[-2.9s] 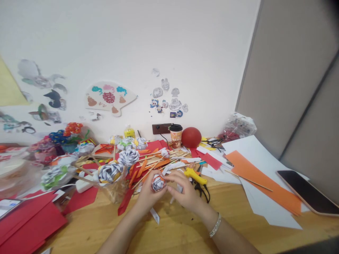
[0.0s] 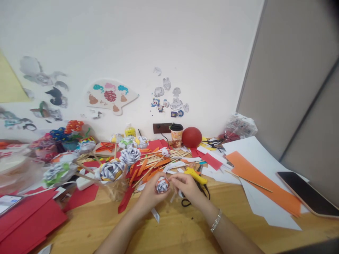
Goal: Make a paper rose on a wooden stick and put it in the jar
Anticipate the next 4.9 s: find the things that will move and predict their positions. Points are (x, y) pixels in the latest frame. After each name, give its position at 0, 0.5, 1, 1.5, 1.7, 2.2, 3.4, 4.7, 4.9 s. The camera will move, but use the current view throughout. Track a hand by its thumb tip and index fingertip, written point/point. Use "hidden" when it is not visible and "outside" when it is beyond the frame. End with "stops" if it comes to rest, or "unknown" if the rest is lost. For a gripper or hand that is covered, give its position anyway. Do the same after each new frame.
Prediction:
left hand: (169, 189)/(168, 180) (170, 192)/(172, 179) (169, 191)/(170, 180) (167, 186)/(167, 170) (169, 186)/(167, 175) (168, 190)/(171, 181) stops

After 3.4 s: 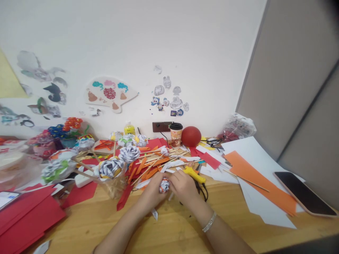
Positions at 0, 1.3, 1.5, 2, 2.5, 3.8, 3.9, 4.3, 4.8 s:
left hand: (167, 190)/(171, 181) (166, 189)/(171, 180) (167, 187)/(170, 180) (167, 188)/(170, 181) (167, 187)/(171, 178) (168, 186)/(170, 175) (168, 186)/(170, 175) (167, 185)/(168, 174) (168, 184)/(167, 173)

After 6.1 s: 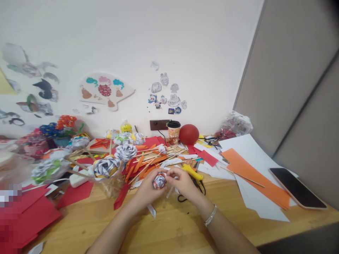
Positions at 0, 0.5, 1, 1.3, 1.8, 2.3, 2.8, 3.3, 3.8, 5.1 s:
left hand: (166, 184)/(168, 173) (164, 184)/(165, 167) (162, 185)/(166, 166) (162, 186)/(166, 167) (163, 187)/(166, 168) (164, 186)/(166, 168) (164, 187)/(167, 169) (166, 185)/(168, 172) (164, 184)/(166, 170) (161, 183)/(165, 176)
right hand: (166, 178)/(167, 178) (166, 175)/(169, 175) (169, 176)/(167, 177) (169, 177)/(166, 179) (170, 176)/(167, 179) (167, 176)/(166, 179) (166, 177)/(167, 178) (170, 170)/(169, 173) (167, 175)/(169, 175) (167, 176)/(166, 178)

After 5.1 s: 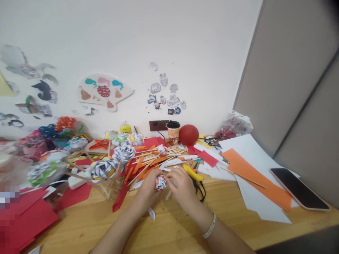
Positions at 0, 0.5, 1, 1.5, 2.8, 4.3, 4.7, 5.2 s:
left hand: (160, 184)/(164, 177) (160, 186)/(165, 178) (162, 186)/(165, 177) (163, 186)/(164, 177) (161, 185)/(165, 177) (167, 187)/(166, 174) stops

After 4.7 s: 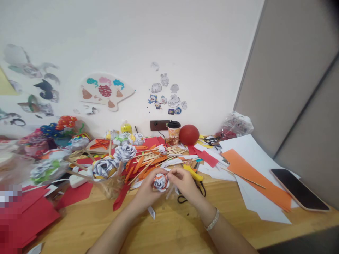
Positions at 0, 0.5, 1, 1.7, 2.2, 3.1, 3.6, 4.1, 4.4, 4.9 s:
left hand: (167, 187)/(166, 174) (165, 186)/(165, 174) (162, 187)/(165, 175) (163, 186)/(166, 175) (163, 187)/(166, 175) (161, 185)/(167, 176) (161, 186)/(168, 177) (162, 187)/(167, 177) (162, 186)/(167, 176) (163, 182)/(159, 170)
right hand: (168, 175)/(168, 177) (170, 174)/(170, 179) (170, 174)/(169, 178) (169, 175)/(170, 180) (168, 175)/(169, 179) (169, 176)/(167, 178) (170, 177)/(168, 180) (170, 177)/(165, 179) (170, 179)/(164, 179) (171, 170)/(166, 168)

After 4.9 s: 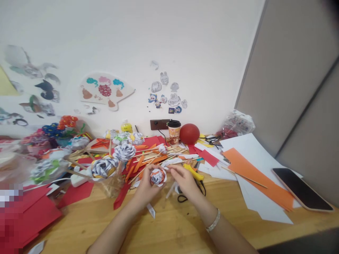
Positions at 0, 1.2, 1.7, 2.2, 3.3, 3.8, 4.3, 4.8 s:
white and orange paper rose: (158, 176) (162, 181) (162, 182) (163, 183) (163, 183) (162, 182) (162, 182) (161, 185)
left hand: (163, 181)/(159, 169) (166, 185)/(169, 175) (166, 186)/(169, 175) (166, 187)/(170, 176) (166, 186)/(170, 176) (165, 184)/(168, 174) (167, 186)/(169, 175) (169, 188)/(169, 179)
right hand: (171, 170)/(167, 167) (170, 175)/(167, 177) (169, 176)/(167, 179) (170, 175)/(168, 178) (169, 175)/(168, 179) (169, 174)/(167, 177) (169, 173)/(168, 178) (166, 178)/(168, 180)

